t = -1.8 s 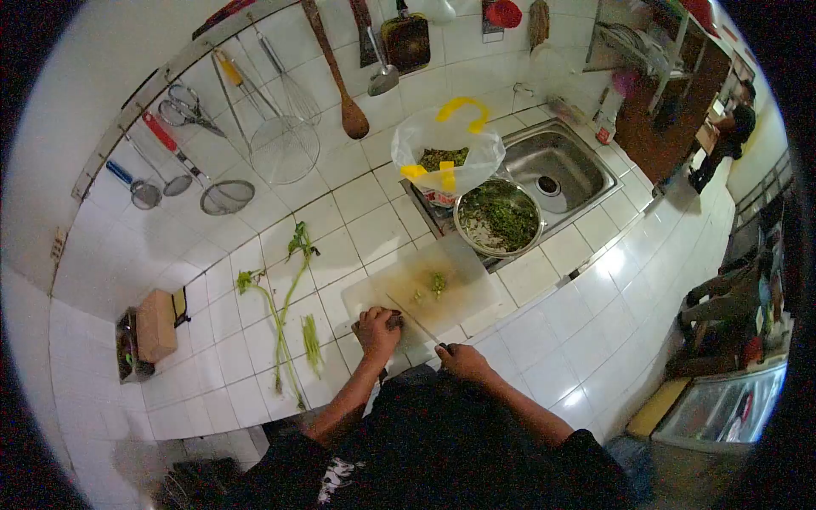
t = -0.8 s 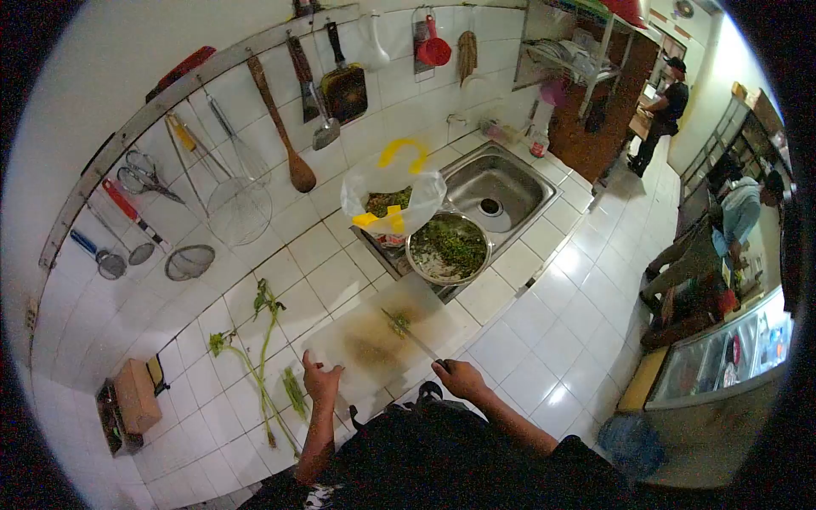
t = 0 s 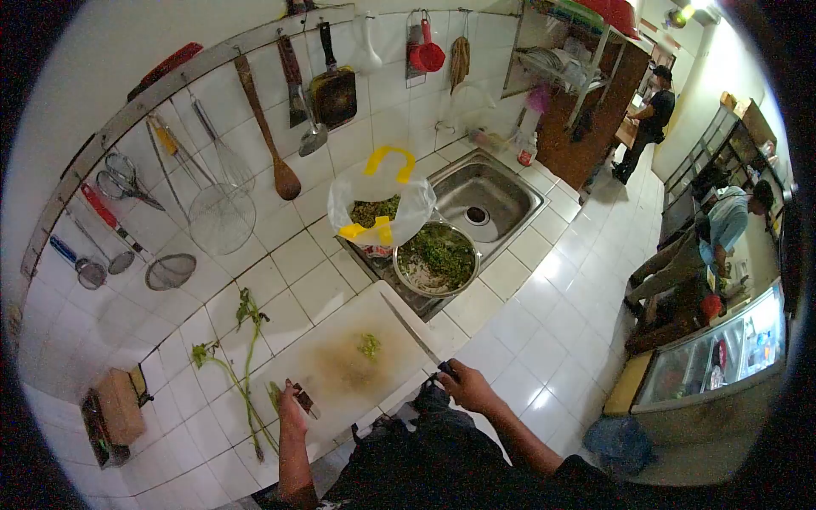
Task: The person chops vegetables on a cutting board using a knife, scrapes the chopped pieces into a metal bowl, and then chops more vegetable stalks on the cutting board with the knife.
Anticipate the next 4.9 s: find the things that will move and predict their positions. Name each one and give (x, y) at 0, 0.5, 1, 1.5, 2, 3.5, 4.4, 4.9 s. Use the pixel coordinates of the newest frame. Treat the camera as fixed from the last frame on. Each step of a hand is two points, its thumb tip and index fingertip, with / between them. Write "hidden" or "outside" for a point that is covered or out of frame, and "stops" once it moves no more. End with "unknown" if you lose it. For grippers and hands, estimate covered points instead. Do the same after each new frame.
kitchen knife with black handle: (420, 342) (455, 302) (442, 295) (461, 267) (461, 262) (400, 335) (395, 339) (385, 341)
white plastic cutting board: (353, 360) (388, 319) (398, 303) (402, 301) (407, 302) (354, 356) (359, 347) (359, 347)
small pile of chopped celery: (369, 346) (408, 299) (420, 276) (447, 263) hidden hidden hidden hidden
left hand: (289, 385)/(292, 383) (332, 349)/(322, 342) (343, 327)/(339, 323) (350, 324)/(339, 323) (352, 334)/(339, 330) (312, 367)/(309, 365) (274, 389)/(271, 390) (275, 378)/(269, 376)
right hand: (441, 375)/(444, 373) (478, 324)/(485, 331) (468, 307)/(474, 312) (482, 285)/(489, 292) (489, 279)/(490, 283) (416, 352)/(428, 351) (405, 358)/(414, 356) (397, 362)/(404, 345)

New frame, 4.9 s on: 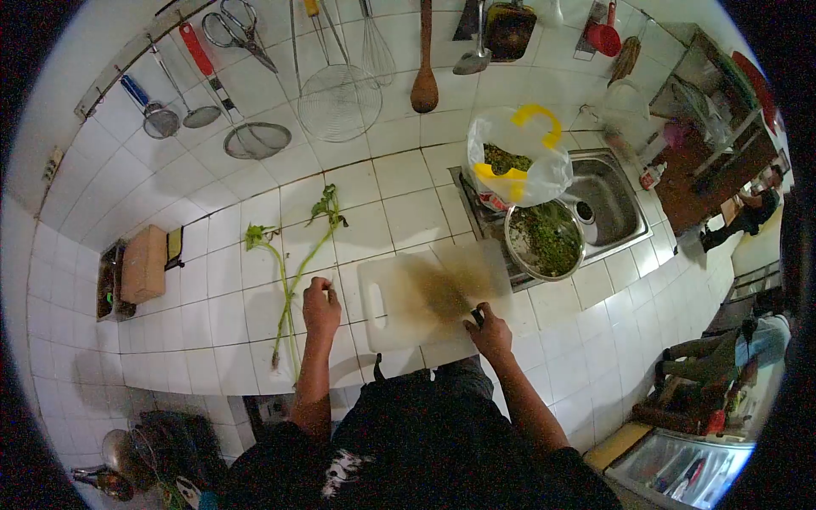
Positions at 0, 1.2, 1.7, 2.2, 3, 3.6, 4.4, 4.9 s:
kitchen knife with black handle: (464, 297) (451, 316) (454, 318) (447, 316) (444, 313) (448, 318) (447, 320) (454, 325)
thin celery stalk: (334, 296) (370, 299) stops
left hand: (332, 291)/(326, 285) (426, 295)/(425, 283) stops
right hand: (466, 324)/(480, 309) (465, 340)/(474, 347) (467, 342)/(476, 350) (460, 337)/(468, 345) (456, 335)/(465, 343) (461, 339)/(469, 346) (459, 340)/(466, 346) (467, 349)/(475, 355)

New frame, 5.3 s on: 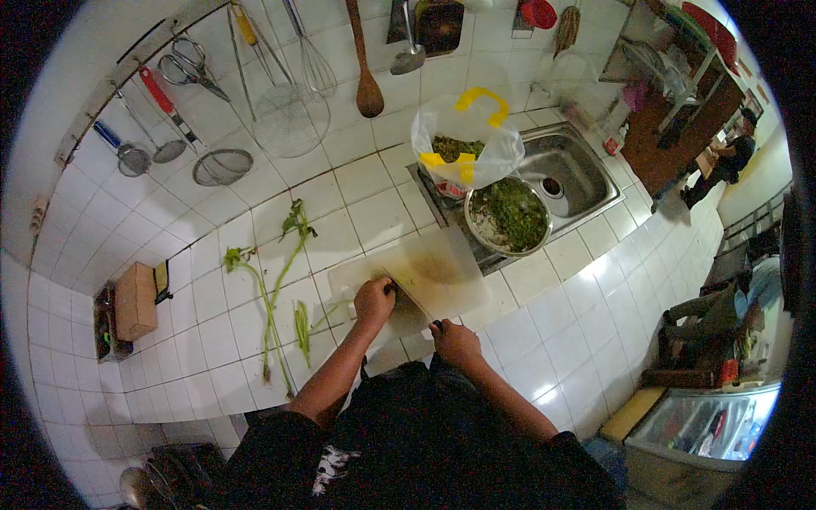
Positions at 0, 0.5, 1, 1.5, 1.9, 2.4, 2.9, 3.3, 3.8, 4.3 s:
right hand: (434, 327)/(445, 333) (444, 332)/(454, 338) (450, 328)/(462, 334) (439, 326)/(450, 331) (444, 335)/(455, 340) (445, 331)/(457, 337) (432, 329)/(443, 334) (439, 333)/(450, 339) stops

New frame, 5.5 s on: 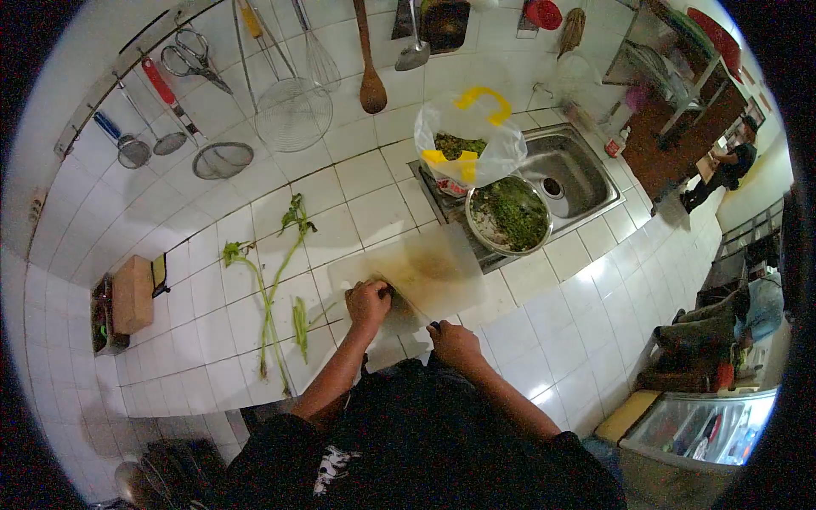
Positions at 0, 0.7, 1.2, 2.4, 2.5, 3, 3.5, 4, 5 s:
kitchen knife with black handle: (416, 310) (416, 315) (431, 317) (420, 318) (415, 314) (425, 320) (424, 319) (415, 317) (417, 314)

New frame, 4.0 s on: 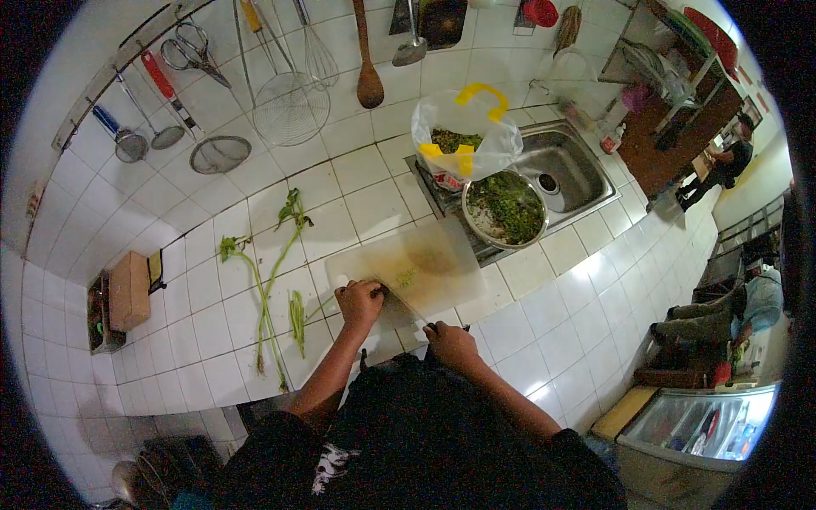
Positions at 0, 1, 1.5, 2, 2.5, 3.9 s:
kitchen knife with black handle: (412, 310) (414, 307) (417, 314) (427, 317) (410, 312) (417, 316)

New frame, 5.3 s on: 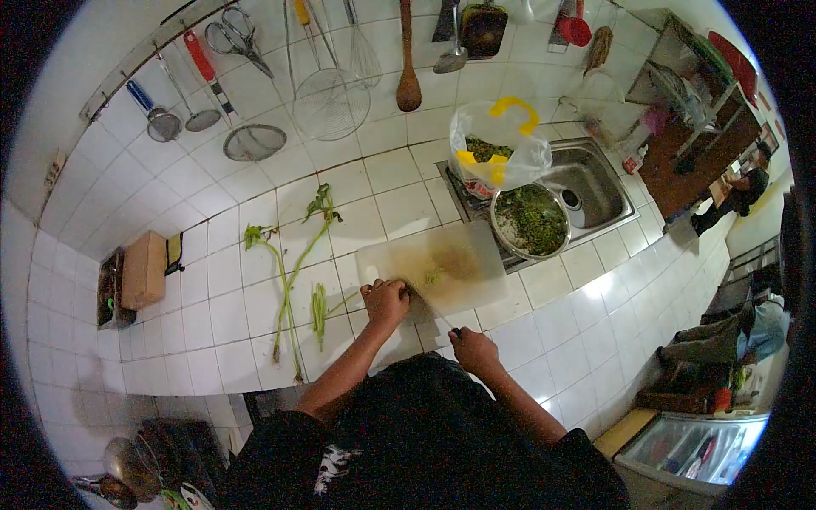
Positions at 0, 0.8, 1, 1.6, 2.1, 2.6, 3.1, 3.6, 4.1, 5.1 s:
kitchen knife with black handle: (436, 315) (437, 309) (441, 307) (448, 309) (442, 299) (448, 304) (440, 303) (437, 306) (432, 305) (436, 314)
left hand: (405, 295)/(403, 289) (406, 292)/(406, 286) (408, 292)/(406, 287) (406, 295)/(405, 288) (407, 291)/(404, 288) (407, 287)/(407, 273) (401, 287)/(392, 269) (402, 287)/(392, 266) (402, 284)/(392, 263) (402, 293)/(400, 285)
right hand: (452, 334)/(462, 340) (454, 328)/(465, 335) (459, 326)/(471, 332) (464, 328)/(473, 330) (462, 320)/(472, 326) (464, 324)/(476, 333) (456, 324)/(469, 332) (451, 325)/(463, 332) (444, 323)/(454, 330) (453, 332)/(463, 339)

